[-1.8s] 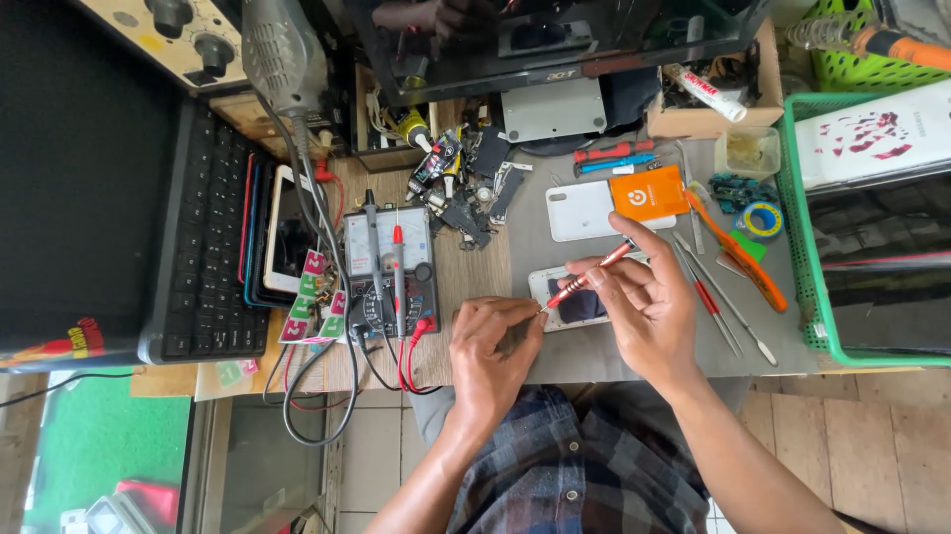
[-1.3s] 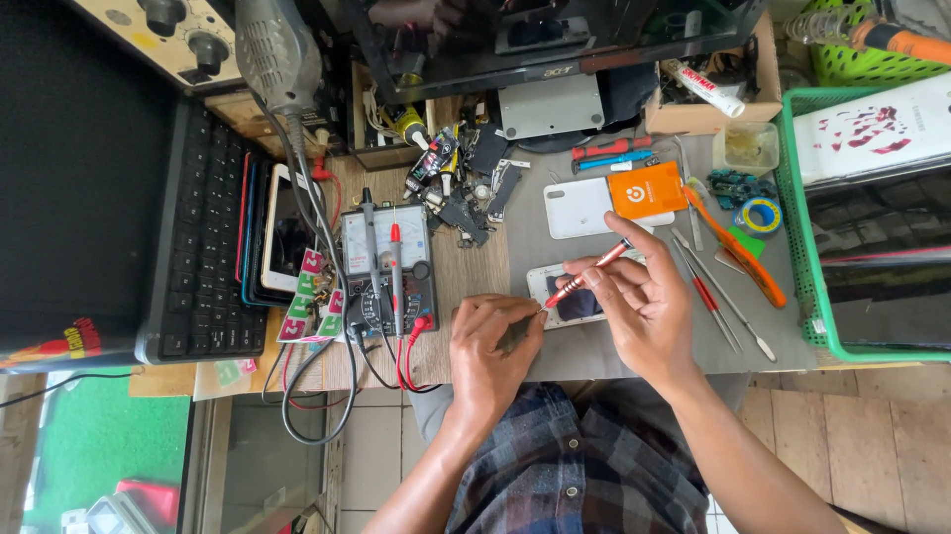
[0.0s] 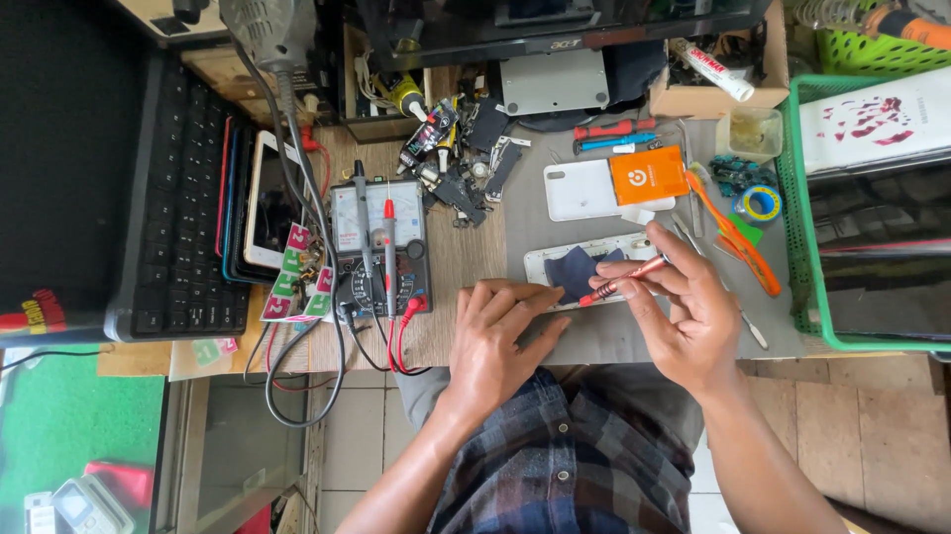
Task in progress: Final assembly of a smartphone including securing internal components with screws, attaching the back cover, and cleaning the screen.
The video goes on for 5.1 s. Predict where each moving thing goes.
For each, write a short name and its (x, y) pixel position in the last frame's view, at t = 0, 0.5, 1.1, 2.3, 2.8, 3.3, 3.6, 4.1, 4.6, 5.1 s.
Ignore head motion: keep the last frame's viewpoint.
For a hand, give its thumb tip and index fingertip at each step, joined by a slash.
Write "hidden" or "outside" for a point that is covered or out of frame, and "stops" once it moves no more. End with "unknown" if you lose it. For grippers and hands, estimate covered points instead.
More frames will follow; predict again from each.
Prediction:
red precision screwdriver: (624, 279) (606, 277) (606, 282) (598, 286) (594, 282) hidden hidden hidden hidden hidden
left hand: (564, 313)/(564, 288) (553, 304)/(553, 296) (566, 320)/(548, 294) (545, 309)/(567, 290) (546, 310)/(568, 291) (550, 310)/(570, 294) (557, 314)/(573, 293) stops
right hand: (620, 284)/(649, 226) (605, 280)/(633, 224) (605, 291)/(635, 239) (587, 290)/(597, 246) (597, 279)/(596, 248) (587, 280)/(589, 252) (588, 286)/(594, 260) (583, 293)/(588, 270) (601, 307)/(598, 283) (608, 308)/(611, 270)

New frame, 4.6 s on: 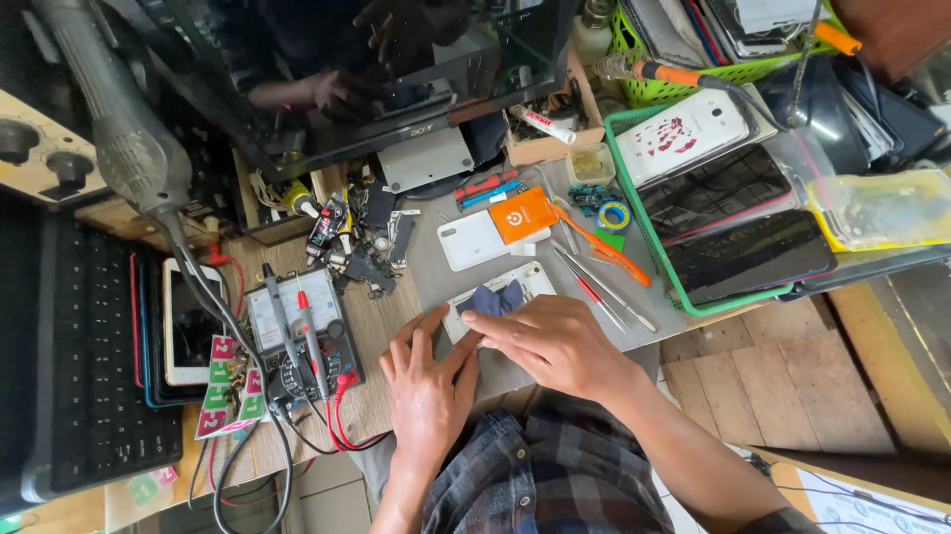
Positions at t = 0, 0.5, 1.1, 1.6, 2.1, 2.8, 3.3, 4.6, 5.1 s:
red precision screwdriver: hidden hidden (560, 307) (601, 284) (597, 285) (556, 249) (495, 216) (509, 212) (512, 210)
small dark blue cloth: (490, 303) (490, 303) (490, 303) (495, 305) (488, 318) (477, 326) (475, 317) stops
left hand: (473, 352)/(480, 327) (470, 347)/(476, 321) (469, 344)/(471, 317) (491, 315)/(494, 307) (493, 323)/(487, 327) (490, 321)/(484, 307) (439, 304)/(440, 298) (468, 243)/(467, 240) (465, 246)/(461, 226)
right hand: (490, 336)/(470, 317) (496, 335)/(478, 304) (562, 318)/(592, 278) (608, 288)/(652, 254) (605, 287)/(642, 252) (566, 254)/(587, 206) (496, 216)/(504, 173) (517, 210)/(540, 163) (521, 208)/(544, 163)

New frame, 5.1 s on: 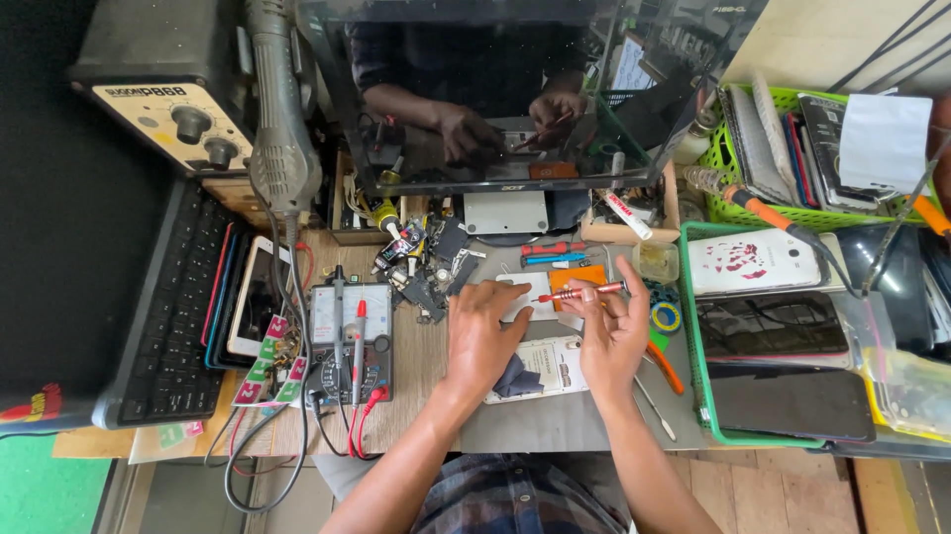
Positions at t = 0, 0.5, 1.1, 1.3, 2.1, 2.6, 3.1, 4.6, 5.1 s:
red precision screwdriver: (581, 292) (581, 292) (581, 293) (581, 293) (581, 300) (570, 308) (570, 308) (552, 327) (538, 333)
left hand: (525, 308)/(528, 290) (529, 304)/(530, 297) (530, 303)/(529, 300) (531, 305)/(531, 303) (506, 364)/(502, 343) (521, 335)/(520, 322) (522, 333)/(524, 328) (502, 400)/(521, 376) (507, 396)/(522, 379)
right hand: (590, 295)/(624, 259) (589, 294)/(623, 258) (589, 295)/(622, 260) (588, 295)/(622, 260) (589, 302)/(627, 264) (583, 304)/(611, 262) (580, 305)/(609, 261) (560, 326)/(566, 292) (554, 334)/(544, 302)

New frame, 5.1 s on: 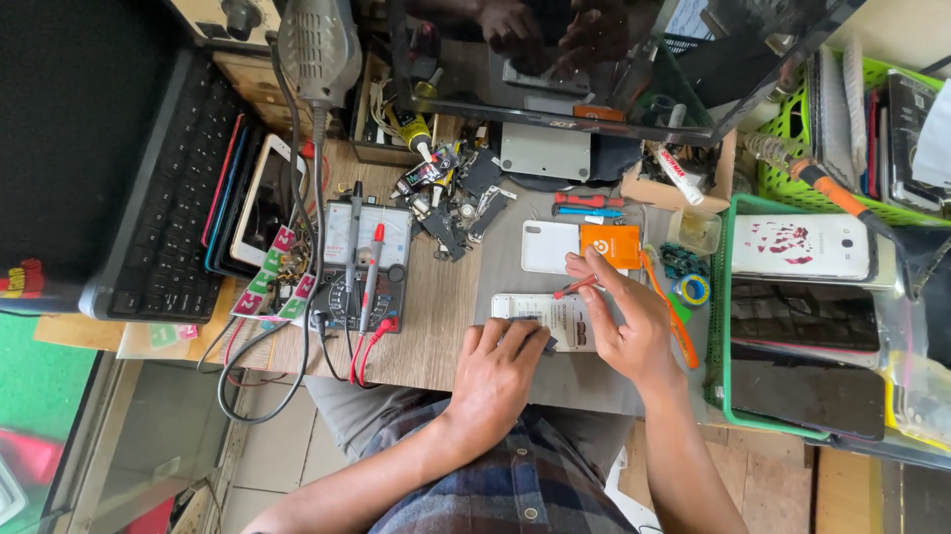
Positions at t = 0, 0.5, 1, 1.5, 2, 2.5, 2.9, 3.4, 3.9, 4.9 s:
red precision screwdriver: (575, 286) (567, 288) hidden hidden hidden (567, 292) (569, 290) (610, 279) (616, 284) (623, 293)
left hand: (524, 346)/(543, 331) (527, 344)/(546, 329) (526, 341)/(547, 329) (532, 340)/(548, 329) (531, 340)/(549, 329) (535, 340)/(551, 328) (560, 347)/(551, 330) (535, 299)/(536, 280) (549, 303)/(558, 290) (554, 313)/(554, 304)
right hand: (590, 290)/(589, 254) (574, 280)/(575, 257) (556, 276)/(565, 262) (557, 280)/(566, 262) (561, 278)/(569, 262) (574, 282)/(575, 257) (580, 288)/(576, 256) (628, 284)/(654, 236) (638, 287)/(673, 236) (647, 298)/(687, 250)

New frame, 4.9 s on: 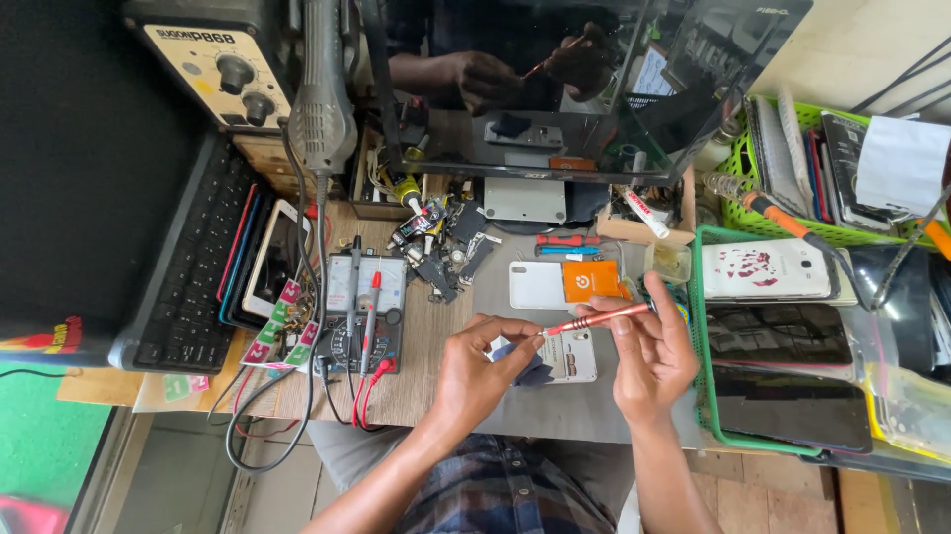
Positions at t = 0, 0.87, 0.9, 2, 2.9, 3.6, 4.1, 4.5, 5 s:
red precision screwdriver: (597, 317) (591, 314) (589, 315) (543, 314) hidden hidden hidden hidden (551, 310)
left hand: (538, 341)/(538, 333) (522, 362)/(520, 340) (521, 366)/(520, 349) (516, 375)/(514, 366) (515, 375)/(514, 366) (517, 374)/(516, 365) (519, 374)/(517, 365) (521, 377)/(521, 364) (525, 354)/(519, 335)
right hand: (619, 321)/(649, 275) (604, 323)/(622, 282) (602, 323)/(620, 282) (554, 316)/(555, 283) (519, 319)/(524, 294) (527, 309)/(526, 292) (529, 312)/(529, 297) (538, 317)/(524, 293) (557, 313)/(557, 281)

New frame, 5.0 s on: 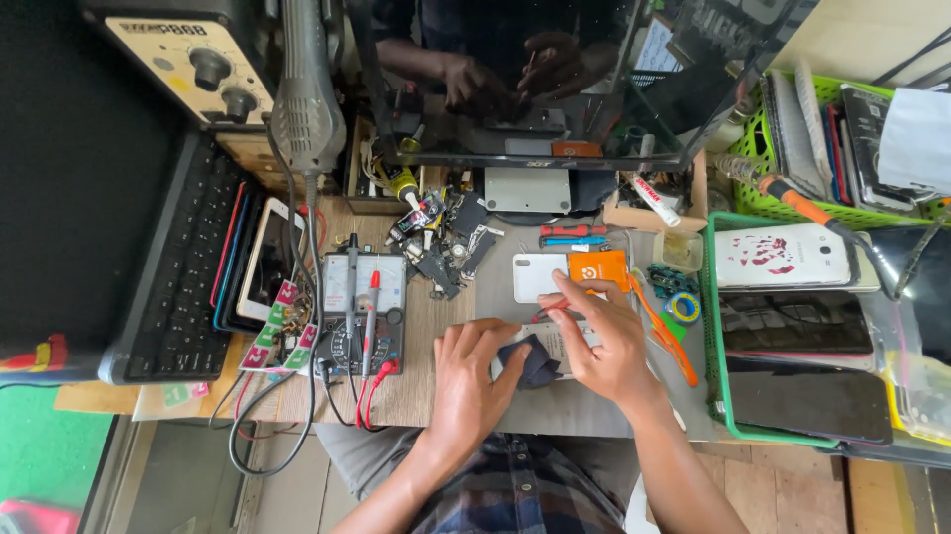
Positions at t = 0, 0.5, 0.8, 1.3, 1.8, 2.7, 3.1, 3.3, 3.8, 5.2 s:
red precision screwdriver: (553, 307) (565, 321) (585, 319) (587, 321) (574, 322) (518, 313) (502, 317) (501, 320) (499, 326) hidden
left hand: (527, 350)/(520, 331) (526, 342)/(527, 332) (524, 334)/(523, 323) (528, 336)/(528, 326) (521, 339)/(523, 329) (495, 357)/(492, 339) (505, 399)/(502, 383) (496, 454)/(500, 439) (504, 380)/(519, 378) (471, 412)/(491, 396)
right hand: (559, 310)/(558, 277) (577, 324)/(590, 281) (595, 325)/(633, 276) (599, 326)/(638, 282) (582, 327)/(619, 280) (525, 315)/(524, 280) (519, 315)/(503, 288) (501, 315)/(497, 296) (507, 309)/(490, 283) (485, 318)/(482, 298)

